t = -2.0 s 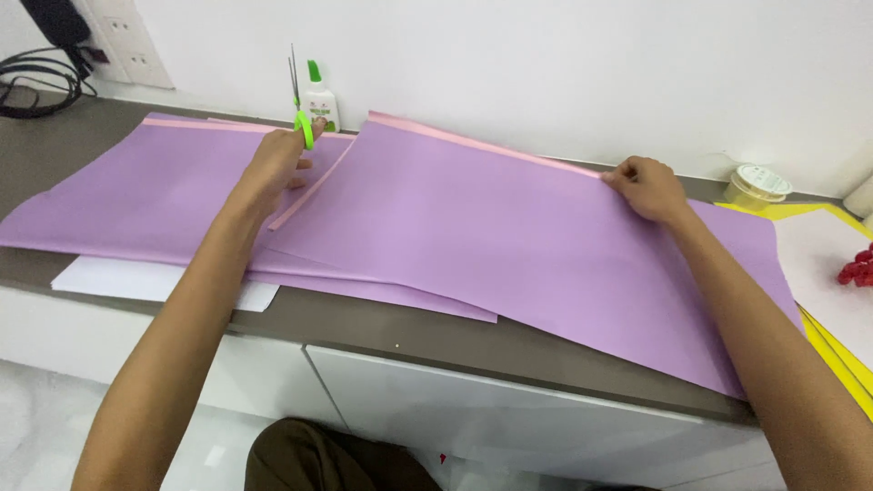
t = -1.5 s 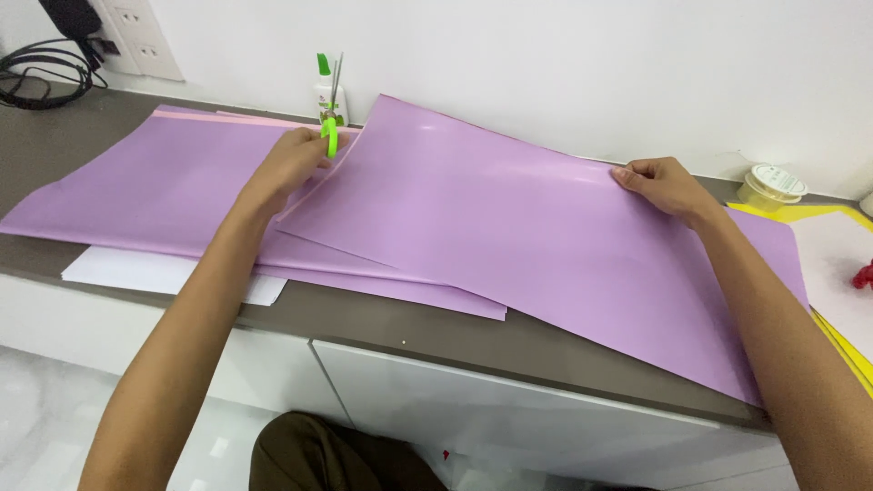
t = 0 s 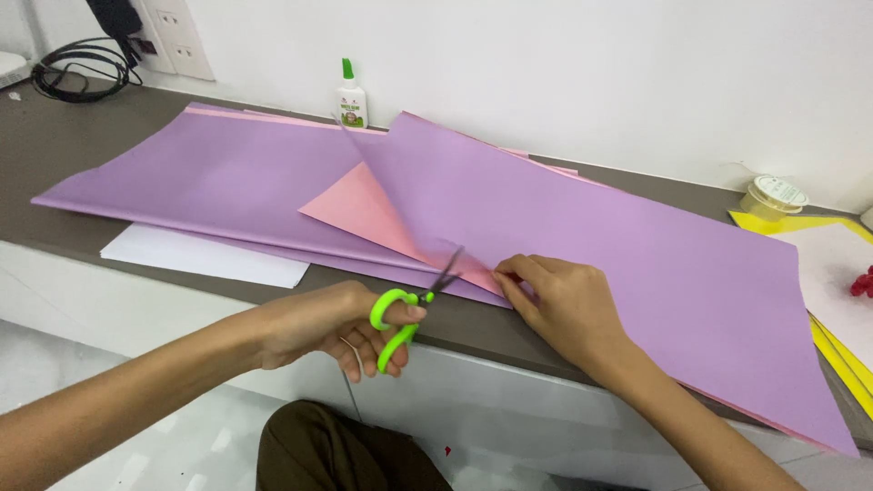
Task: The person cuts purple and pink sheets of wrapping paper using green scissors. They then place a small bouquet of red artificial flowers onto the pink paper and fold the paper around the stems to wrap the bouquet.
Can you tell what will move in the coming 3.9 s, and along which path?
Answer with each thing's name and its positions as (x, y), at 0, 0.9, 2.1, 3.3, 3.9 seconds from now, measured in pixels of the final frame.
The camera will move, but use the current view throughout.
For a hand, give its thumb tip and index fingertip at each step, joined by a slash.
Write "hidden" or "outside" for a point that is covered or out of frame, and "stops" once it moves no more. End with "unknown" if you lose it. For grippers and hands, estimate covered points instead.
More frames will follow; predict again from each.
green-handled scissors: (423, 300) (501, 322) (611, 364) (616, 370) (621, 399)
purple and pink wrapping paper sheet: (580, 252) (588, 255) (580, 249) (578, 251) (552, 251)
left hand: (424, 310)/(407, 366) (501, 321)/(510, 391) (638, 386)/(615, 437) (639, 396)/(618, 441) (615, 453)/(554, 456)
right hand: (502, 279)/(501, 274) (626, 338)/(619, 325) (622, 344)/(620, 334) (638, 345)/(631, 340) (654, 211)/(663, 194)

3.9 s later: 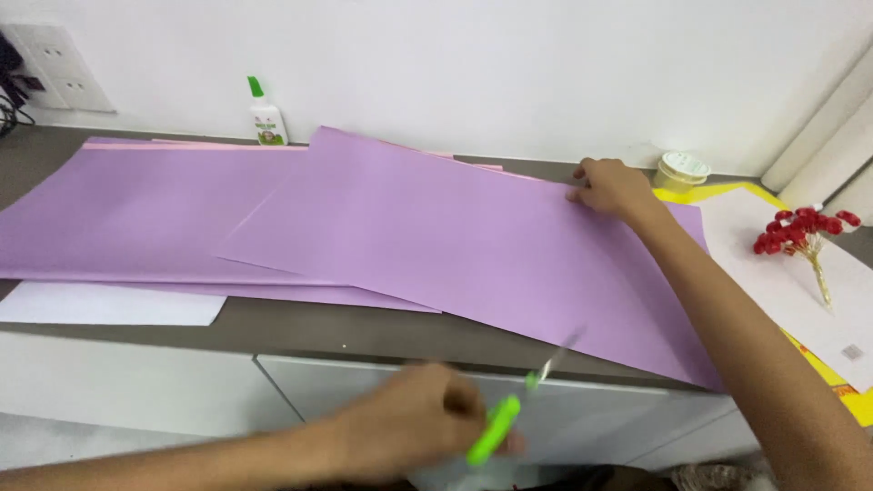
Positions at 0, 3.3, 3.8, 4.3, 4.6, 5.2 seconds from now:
green-handled scissors: (525, 389) hidden (469, 10) (435, 136) (403, 252) (380, 279)
purple and pink wrapping paper sheet: (484, 245) (453, 153) (415, 166) (475, 175) (456, 181) (395, 189)
right hand: (571, 195)/(578, 177) (719, 266)/(723, 267) (572, 151)/(521, 145) (495, 148)/(510, 146) (440, 178)/(458, 173) (396, 253)/(421, 235)

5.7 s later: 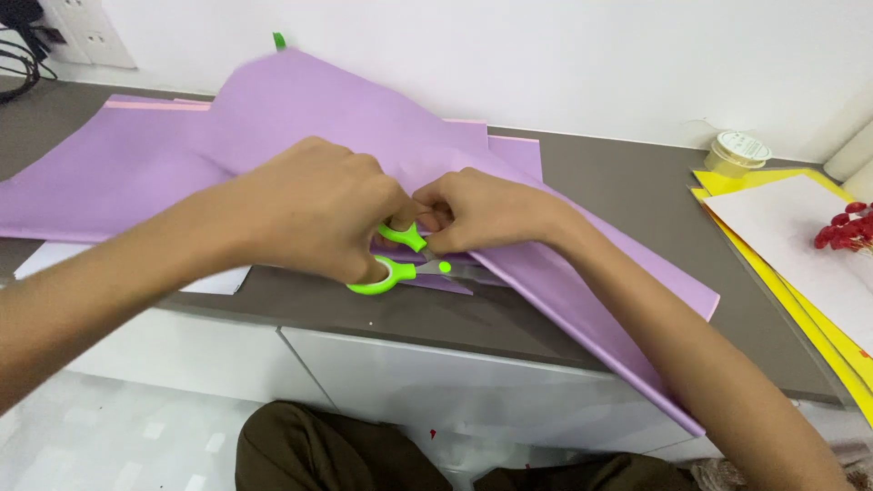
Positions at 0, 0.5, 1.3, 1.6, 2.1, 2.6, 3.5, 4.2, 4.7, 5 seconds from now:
green-handled scissors: (426, 266) (428, 271) (420, 313) (428, 319) (429, 320) (449, 328) (452, 336) (483, 355) (490, 356) (509, 373)
purple and pink wrapping paper sheet: (443, 164) (454, 181) (452, 208) (451, 204) (453, 203) (447, 208) (447, 207) (454, 207) stops
left hand: (370, 266)/(379, 241) (393, 289)/(378, 263) (380, 321)/(382, 299) (388, 338)/(385, 312) (383, 320)/(387, 306) (405, 329)/(407, 312) (402, 325)/(410, 308) (441, 357)/(429, 334) (450, 360)/(436, 353) (469, 369)/(449, 359)
right hand: (435, 250)/(448, 235) (430, 288)/(394, 263) (422, 219)/(414, 217) (420, 221)/(416, 221) (419, 224)/(420, 225) (419, 236)/(419, 227) (419, 242)/(421, 227) (418, 230)/(422, 225) stops

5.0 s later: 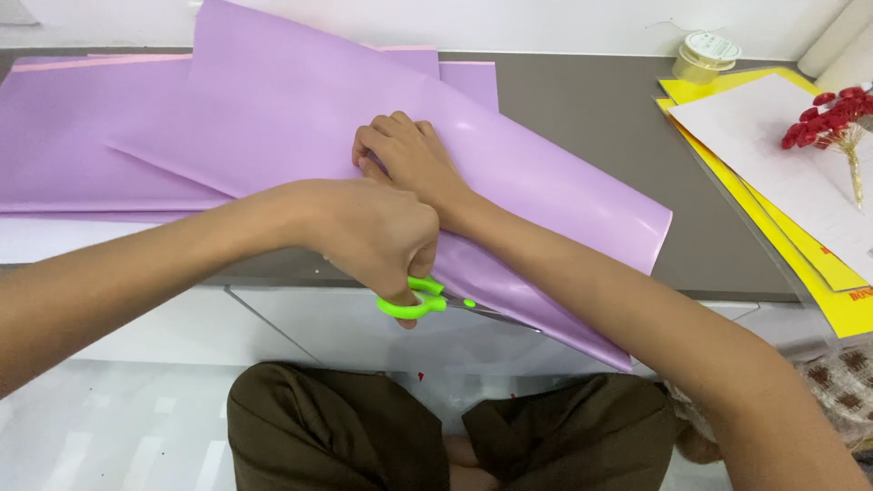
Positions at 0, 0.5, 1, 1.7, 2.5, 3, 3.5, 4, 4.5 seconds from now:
green-handled scissors: (453, 301) (459, 303) (479, 313) (479, 323) (516, 331) (532, 339) (539, 346) (464, 211) (427, 121)
purple and pink wrapping paper sheet: (400, 136) (400, 137) (397, 140) (398, 141) (400, 141) (400, 141) (400, 142) (405, 159) (381, 152)
left hand: (410, 301)/(390, 294) (410, 304)/(397, 295) (431, 310)/(412, 294) (429, 316)/(415, 298) (469, 328)/(446, 308) (487, 341)/(456, 323) (490, 334)/(464, 325) (419, 239)/(448, 226) (425, 174)/(438, 165)
right hand: (361, 165)/(364, 161) (362, 166)/(364, 160) (362, 167)/(364, 161) (365, 166)/(364, 160) (364, 165)/(366, 161) (365, 162)/(365, 162) (365, 164)/(365, 164) (386, 170)/(385, 168) (437, 102)/(422, 119)

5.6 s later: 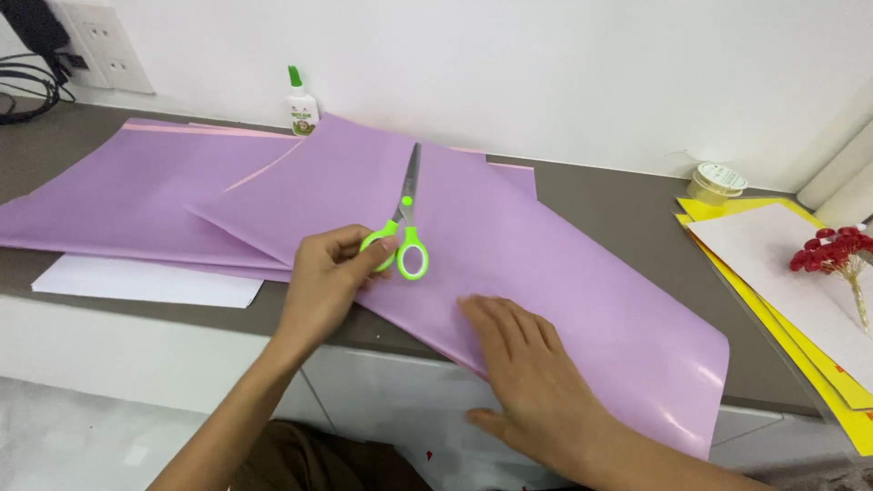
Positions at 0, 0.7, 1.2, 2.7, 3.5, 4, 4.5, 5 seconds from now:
green-handled scissors: (405, 215) (270, 166) (284, 252) (284, 252) (284, 252) (298, 265) (132, 146) (337, 224)
purple and pink wrapping paper sheet: (471, 259) (550, 199) (602, 159) (574, 222) (564, 224) (558, 213) (585, 195) (579, 69)
left hand: (396, 238)/(383, 269) (252, 199)/(254, 174) (239, 156)/(290, 162) (103, 176)/(88, 170) (267, 256)/(268, 244) (317, 291)/(274, 280) (85, 165)/(78, 171) (308, 242)/(317, 244)

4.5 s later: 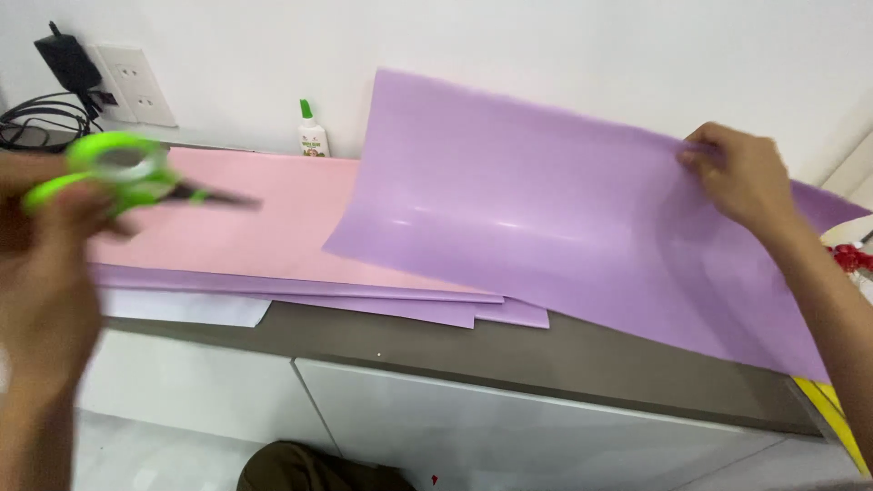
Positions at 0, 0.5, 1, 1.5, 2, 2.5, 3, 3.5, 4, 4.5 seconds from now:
green-handled scissors: (153, 184) (334, 250) hidden hidden hidden (329, 229) stops
purple and pink wrapping paper sheet: (580, 218) (561, 104) (487, 266) (475, 279) (512, 273) (583, 282) (616, 298) (614, 297) (604, 293) (610, 297)
red artificial flower bouquet: (855, 262) (855, 262) (855, 262) (855, 262) (855, 262) outside (500, 114) (488, 140) (470, 137) (481, 127)
left hand: (111, 199)/(104, 204) (311, 266)/(319, 268) (288, 127)/(325, 162) (322, 188)/(325, 191) (361, 177)/(364, 184) (425, 161)/(428, 173) (450, 164)/(457, 170) (426, 152)/(459, 163) (446, 168)/(460, 171) (448, 170)/(459, 171)
right hand: (689, 155)/(689, 151) (776, 191)/(731, 213) (620, 372)/(594, 378) (643, 385)/(621, 374) (833, 301)/outside (843, 156)/(821, 154) (493, 157)/(502, 140) (480, 175)/(487, 168) (461, 170)/(473, 159) (477, 163)/(486, 156)

